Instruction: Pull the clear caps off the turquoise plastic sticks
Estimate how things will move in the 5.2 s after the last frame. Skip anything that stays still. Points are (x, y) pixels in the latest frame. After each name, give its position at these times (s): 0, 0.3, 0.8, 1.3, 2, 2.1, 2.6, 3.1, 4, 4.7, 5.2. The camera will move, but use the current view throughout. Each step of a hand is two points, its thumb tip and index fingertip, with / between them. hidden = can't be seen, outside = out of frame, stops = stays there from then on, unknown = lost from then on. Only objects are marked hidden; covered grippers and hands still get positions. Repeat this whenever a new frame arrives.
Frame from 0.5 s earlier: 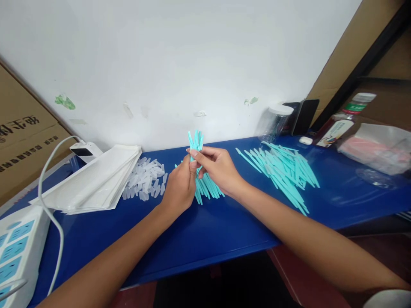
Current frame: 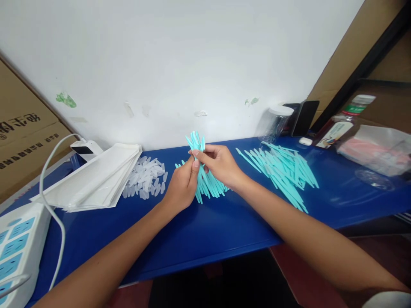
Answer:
bunch of turquoise plastic sticks: (198, 157) (201, 163) (200, 173) (201, 178) hidden hidden hidden hidden hidden hidden hidden
bunch of capped turquoise plastic sticks: hidden hidden hidden hidden hidden hidden (263, 166) (258, 161) (252, 149) (241, 146) (233, 150)
left hand: (200, 162)/(205, 165) (186, 151)/(190, 164) (184, 166)/(178, 179) (186, 176)/(181, 184) (193, 169)/(179, 186) (191, 166)/(178, 184) (190, 161)/(177, 177) (192, 163)/(179, 177) (195, 158)/(185, 170) (206, 163)/(207, 165) (204, 158)/(220, 166)
right hand: (192, 151)/(190, 157) (193, 154)/(198, 163) (194, 166)/(212, 169) (194, 170)/(198, 167) (211, 154)/(210, 155) (226, 145)/(226, 145) (245, 162)/(255, 157) (246, 160)/(248, 153) (244, 143)/(244, 139) (235, 136)/(229, 129) (225, 131)/(224, 127)

